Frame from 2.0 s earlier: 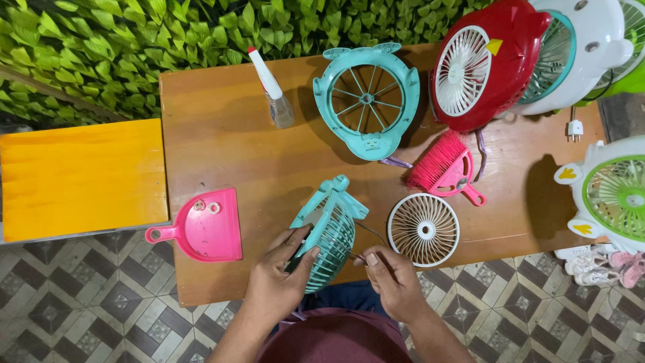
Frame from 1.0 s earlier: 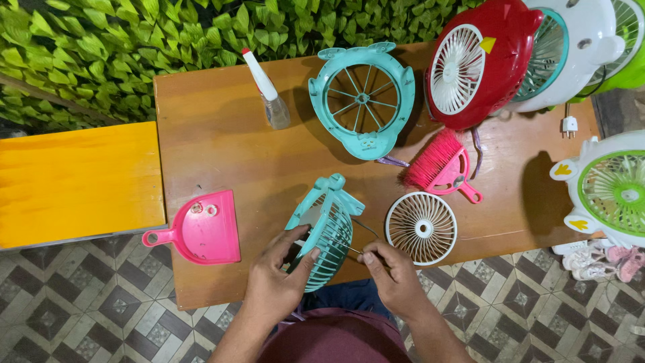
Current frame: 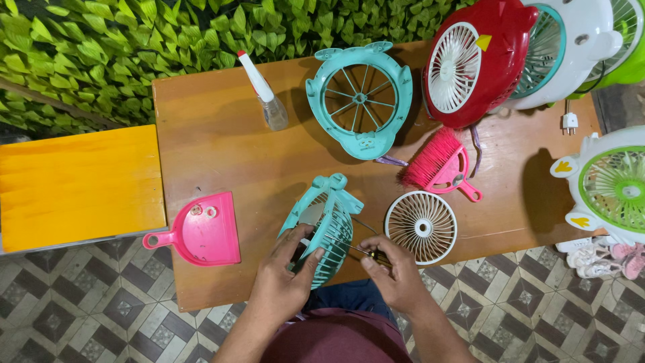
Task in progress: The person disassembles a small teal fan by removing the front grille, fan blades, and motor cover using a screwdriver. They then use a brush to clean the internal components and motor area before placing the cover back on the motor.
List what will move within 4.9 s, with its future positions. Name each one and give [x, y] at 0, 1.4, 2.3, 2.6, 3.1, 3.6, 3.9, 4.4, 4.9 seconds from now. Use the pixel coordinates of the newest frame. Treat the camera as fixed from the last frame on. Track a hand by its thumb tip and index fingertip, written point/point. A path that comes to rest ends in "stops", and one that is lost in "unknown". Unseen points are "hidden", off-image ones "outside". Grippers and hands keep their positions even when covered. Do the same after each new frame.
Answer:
teal fan rear housing with motor: [319, 231] [321, 231] [314, 224] [308, 218] [308, 220] stops
translucent three-blade fan propeller: [309, 216] [324, 226] [314, 222] [308, 218] [310, 220] stops
left hand: [318, 252]/[309, 228] [375, 258]/[378, 227] [361, 266]/[355, 243] [339, 274]/[336, 253] [327, 285]/[320, 261] [300, 302]/[296, 271] [295, 300]/[292, 271] [299, 297]/[296, 272] [290, 297]/[287, 273]
right hand: [365, 260]/[362, 252] [384, 217]/[370, 210] [381, 244]/[383, 228] [372, 243]/[374, 233] [372, 248]/[377, 228] [388, 252]/[382, 233] [380, 252]/[379, 245] [372, 249]/[370, 237] [388, 261]/[400, 253]

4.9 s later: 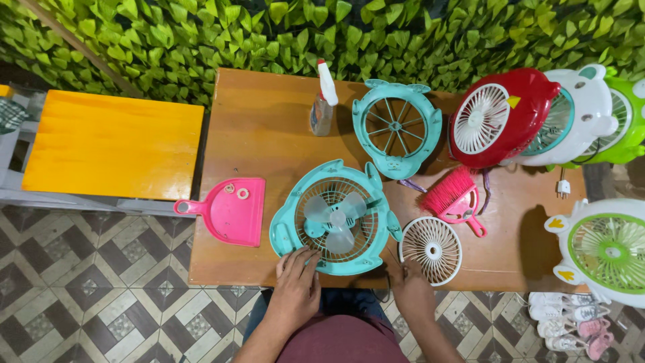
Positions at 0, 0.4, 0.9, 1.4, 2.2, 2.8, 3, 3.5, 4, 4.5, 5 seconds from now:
yellow and black screwdriver: hidden [372, 250] [203, 227] [211, 199] [223, 158] [211, 169] [216, 166] [209, 211] [252, 199] [370, 217] [383, 237]
left hand: [314, 277]/[318, 253] [252, 253]/[249, 247] [205, 245]/[204, 243] [205, 248]/[204, 246] [203, 249]/[206, 251] [200, 250]/[201, 251] [200, 250]/[201, 251] [204, 250]/[205, 251] [208, 249]/[209, 250] [233, 256]/[233, 254] [340, 229]/[332, 202]
right hand: [397, 269]/[407, 264] [357, 246]/[361, 241] [208, 236]/[213, 233] [208, 236]/[213, 233] [223, 171]/[233, 170] [220, 173]/[226, 172] [219, 174]/[228, 175] [212, 215]/[221, 215] [242, 212]/[250, 209] [379, 230]/[370, 228] [383, 244]/[379, 241]

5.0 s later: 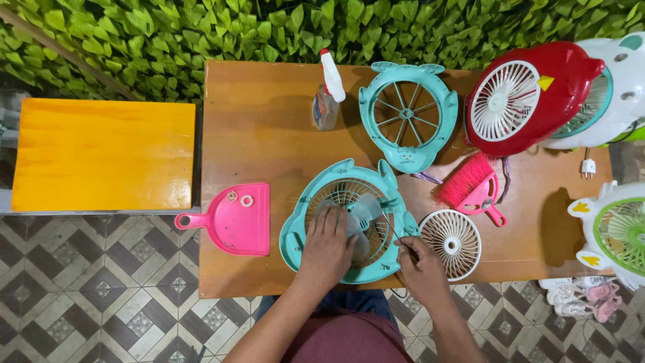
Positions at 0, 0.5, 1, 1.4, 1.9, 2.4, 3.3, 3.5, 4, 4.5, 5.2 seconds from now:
teal fan rear housing with motor: [349, 223] [347, 225] [352, 228] [350, 226] [336, 227] [342, 227] [345, 231] [345, 232] [345, 229] [338, 235] [337, 231]
yellow and black screwdriver: [401, 240] [416, 238] hidden hidden hidden hidden hidden hidden hidden hidden hidden
translucent three-blade fan propeller: [355, 221] [356, 223] [358, 227] [357, 227] [340, 219] [333, 224] [335, 229] [334, 230] [334, 227] [334, 233] [340, 230]
left hand: [355, 238]/[344, 210] [362, 234]/[350, 214] [359, 236]/[354, 218] [349, 236]/[350, 217] [323, 253]/[315, 217] [297, 250]/[283, 208] [295, 246]/[279, 207] [298, 246]/[278, 208] [292, 247]/[275, 207] [321, 254]/[322, 242] [318, 248]/[324, 240]
right hand: [401, 249]/[397, 244] [409, 238]/[412, 238] [426, 245]/[429, 237] [420, 237]/[418, 226] [341, 245]/[331, 213] [336, 240]/[336, 217] [340, 238]/[342, 230] [343, 238]/[341, 232] [339, 238]/[338, 228] [337, 235]/[344, 222] [341, 240]/[353, 226]

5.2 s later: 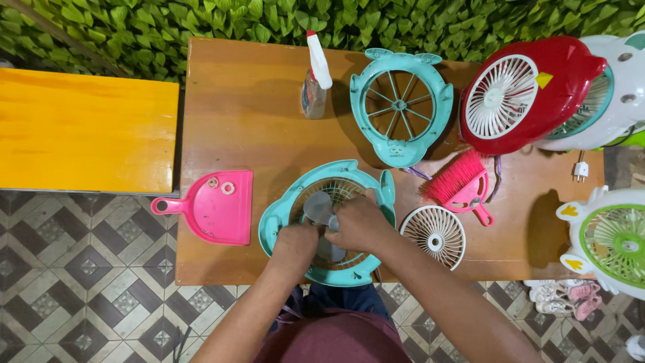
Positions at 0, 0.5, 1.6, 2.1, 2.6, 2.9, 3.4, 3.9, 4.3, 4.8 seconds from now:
teal fan rear housing with motor: [329, 223] [332, 225] [333, 227] [338, 229] [339, 234] [348, 229] [348, 226] [345, 228] [344, 228] [333, 231]
translucent three-blade fan propeller: [331, 223] [333, 223] [331, 224] [335, 225] [343, 233] [351, 229] [352, 226] [356, 223] [359, 228] [350, 235]
left hand: [307, 240]/[315, 232] [309, 244]/[315, 228] [311, 241]/[316, 233] [314, 241]/[317, 233] [320, 242]/[321, 237] [323, 237]/[327, 221] [338, 242]/[346, 211] [352, 246]/[349, 216] [355, 237]/[345, 216] [349, 240]/[334, 231]
right hand: [330, 234]/[344, 221] [334, 234]/[345, 222] [333, 234]/[339, 220] [337, 235]/[342, 220] [352, 230]/[352, 227] [379, 221]/[370, 214] [381, 237]/[376, 231] [379, 243]/[394, 212] [375, 241]/[400, 221] [370, 237]/[395, 191]

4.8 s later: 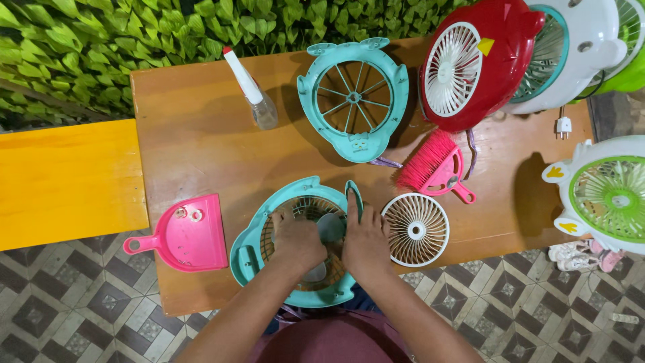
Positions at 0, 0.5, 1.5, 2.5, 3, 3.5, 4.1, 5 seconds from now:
yellow and black screwdriver: hidden hidden hidden hidden hidden [397, 233] [380, 252] [341, 265]
translucent three-blade fan propeller: [322, 242] [326, 247] [342, 257] [374, 186] stops
left hand: [318, 249]/[305, 240] [332, 247]/[312, 235] [331, 251]/[305, 257] [292, 274]/[288, 263] [314, 258]/[296, 227] [316, 259]/[297, 231] [308, 260]/[292, 236] [313, 260]/[292, 237]
right hand: [341, 242]/[357, 191] [338, 246]/[354, 194] [357, 269]/[349, 268] [384, 207]/[390, 199] [388, 252]/[390, 238] [394, 237]/[399, 229] [389, 257]/[389, 249] [342, 270]/[344, 260]

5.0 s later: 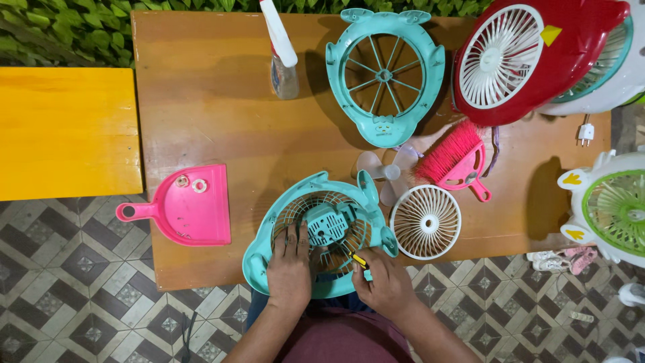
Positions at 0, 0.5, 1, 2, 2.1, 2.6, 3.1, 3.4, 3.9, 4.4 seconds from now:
yellow and black screwdriver: [356, 258] [355, 266] [339, 247] hidden hidden hidden hidden hidden hidden [334, 259]
left hand: [321, 249]/[301, 222] [322, 248]/[301, 222] [323, 248]/[301, 217] [321, 251]/[300, 220] [320, 252]/[298, 220] [324, 259]/[318, 234] [327, 263]/[331, 253] [330, 260]/[333, 250] [326, 263]/[328, 248] [322, 264]/[327, 254]
right hand: [356, 263]/[361, 253] [356, 273]/[356, 257] [343, 261]/[359, 256] [349, 267]/[352, 263] [349, 270]/[349, 265] [348, 266]/[351, 261] [330, 261]/[350, 261] [337, 263]/[353, 261] [342, 278]/[345, 263] [329, 275]/[355, 264]

